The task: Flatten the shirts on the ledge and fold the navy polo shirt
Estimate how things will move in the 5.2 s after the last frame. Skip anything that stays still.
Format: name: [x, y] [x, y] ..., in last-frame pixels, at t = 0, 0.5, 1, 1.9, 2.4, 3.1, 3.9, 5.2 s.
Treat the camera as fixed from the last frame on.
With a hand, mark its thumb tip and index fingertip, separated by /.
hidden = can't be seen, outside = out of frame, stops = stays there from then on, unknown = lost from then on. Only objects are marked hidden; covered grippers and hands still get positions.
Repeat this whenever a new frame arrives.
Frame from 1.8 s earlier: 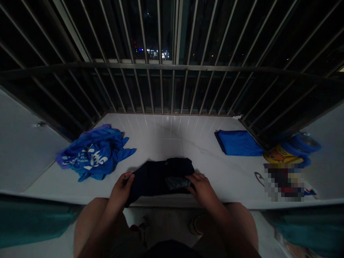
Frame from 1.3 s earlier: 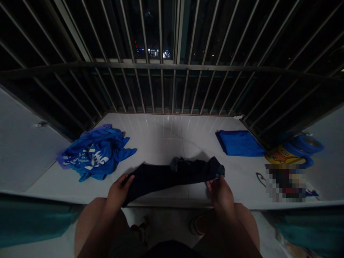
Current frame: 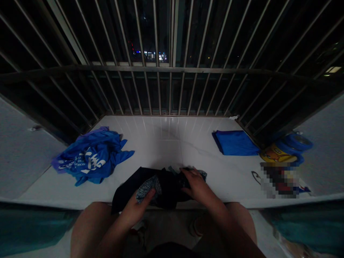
dark navy T-shirt with patterned sleeves: [160, 188] [158, 174] [166, 142] [160, 168] [134, 160] [95, 148] stops
bright blue T-shirt with white logo: [235, 143] [235, 143] [235, 143] [235, 143] [235, 143] [237, 143] [187, 175] [158, 168]
left hand: [154, 188]/[154, 187] [112, 155]/[104, 163] [98, 80]/[98, 78] [146, 139]/[143, 140] unknown
right hand: [183, 188]/[179, 170] [206, 169]/[205, 165] [225, 103]/[220, 90] [202, 173]/[201, 168] [203, 175]/[201, 175] [219, 152]/[222, 149] [175, 190]/[169, 183] [191, 188]/[189, 179]

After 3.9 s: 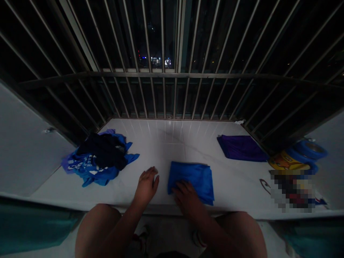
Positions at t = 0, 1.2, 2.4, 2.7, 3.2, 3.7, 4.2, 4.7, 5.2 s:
bright blue T-shirt with white logo: [191, 181] [162, 172] [164, 179] [166, 178] [166, 189] [163, 190] [185, 184] [207, 164] [223, 140]
left hand: [156, 176]/[158, 173] [125, 167]/[124, 166] [167, 189]/[169, 190] [161, 185]/[172, 187] [154, 195]/[162, 193] [153, 222]/[149, 233] [189, 193]/[185, 182] [171, 193]/[179, 182] [176, 204]/[181, 204]
right hand: [178, 195]/[173, 188] [195, 194]/[193, 184] [185, 175]/[186, 174] [172, 204]/[172, 206] [177, 186]/[175, 177] [179, 181]/[178, 184] [188, 155]/[186, 157] [241, 124]/[235, 127] [250, 80]/[250, 89]

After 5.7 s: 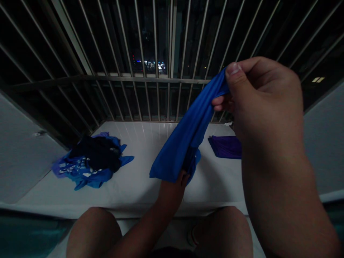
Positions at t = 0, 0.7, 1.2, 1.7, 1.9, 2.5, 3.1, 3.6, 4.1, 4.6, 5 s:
bright blue T-shirt with white logo: [185, 140] [196, 149] [168, 160] [105, 155] stops
purple shirt: [226, 147] [226, 147] [226, 147] [226, 147] [230, 144] [194, 157] [170, 179] [173, 179] [155, 186] [168, 181] [172, 174]
left hand: [186, 177]/[187, 171] [130, 184]/[127, 181] unknown
right hand: [228, 66]/[224, 74] [252, 69]/[242, 76] [188, 116]/[184, 119] [213, 150]/[212, 148] [213, 156]/[216, 152] [184, 174]/[181, 168] [188, 185]/[187, 182] [162, 217]/[160, 211] [187, 187]/[184, 179] [198, 166]/[195, 166] [191, 176]/[189, 171]

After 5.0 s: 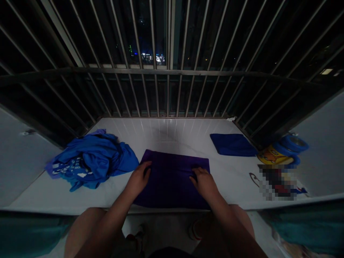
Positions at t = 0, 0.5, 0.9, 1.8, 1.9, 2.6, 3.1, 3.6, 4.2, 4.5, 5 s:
purple shirt: [172, 179] [174, 168] [167, 163] [176, 185] [180, 185] hidden [176, 189] [93, 148] [101, 155] stops
navy blue polo shirt: [232, 145] [232, 145] [232, 145] [232, 145] [232, 145] [232, 145] [232, 145] [232, 145] [231, 146] [208, 160] [201, 164]
left hand: [149, 168]/[151, 162] [154, 151]/[156, 152] [143, 183]/[144, 186] [162, 177]/[161, 180] [155, 170]/[155, 174] [144, 169]/[140, 161] unknown
right hand: [192, 175]/[191, 169] [192, 152]/[191, 153] [197, 191]/[193, 192] [205, 174]/[202, 171] [213, 163]/[212, 160] [181, 188]/[176, 187] [176, 216]/[166, 205] [212, 164]/[212, 162] [208, 157]/[211, 152] [187, 182]/[189, 173] [216, 167]/[217, 166]

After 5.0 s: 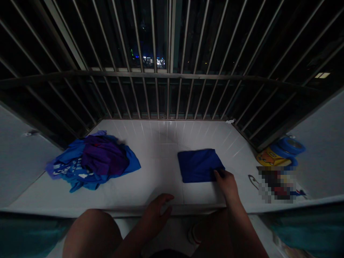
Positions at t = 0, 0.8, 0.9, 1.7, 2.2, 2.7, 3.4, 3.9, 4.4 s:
navy blue polo shirt: [200, 166] [171, 173] [172, 173] [176, 181] [174, 175] [180, 147] [175, 160] [175, 160] [177, 172]
left hand: [170, 208]/[174, 199] [141, 185]/[138, 185] [136, 185]/[134, 183] [148, 156]/[150, 156] [148, 170]/[150, 165] [145, 130]/[144, 129] [144, 175]/[145, 176] [150, 157]/[150, 156] [135, 207]/[134, 207]
right hand: [215, 169]/[216, 168] [186, 180]/[183, 177] [192, 174]/[190, 172] [208, 162]/[209, 163] [206, 173]/[205, 169] [216, 130]/[217, 130] [207, 182]/[206, 183] [197, 159]/[196, 158] [212, 217]/[207, 209]

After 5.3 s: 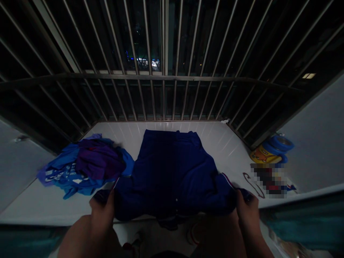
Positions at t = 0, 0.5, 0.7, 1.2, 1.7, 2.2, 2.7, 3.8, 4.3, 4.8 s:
bright blue T-shirt with white logo: [127, 163] [127, 163] [127, 163] [127, 163] [127, 163] [127, 163] [137, 143] [129, 147] stops
purple shirt: [100, 160] [100, 160] [100, 160] [100, 160] [100, 160] [100, 160] [112, 151] stops
navy blue polo shirt: [173, 176] [173, 175] [173, 175] [162, 200] [88, 152] [88, 148] [97, 143] [92, 143] stops
left hand: [113, 187]/[101, 186] [161, 194]/[161, 177] [169, 198]/[169, 175] [153, 180]/[153, 175] [97, 157]/[85, 145] [110, 159]/[99, 151] [134, 152]/[123, 145] [146, 177]/[147, 170] unknown
right hand: [238, 187]/[241, 188] [190, 183]/[191, 178] [177, 190]/[174, 192] [193, 185]/[189, 184] [188, 180]/[187, 174] stops

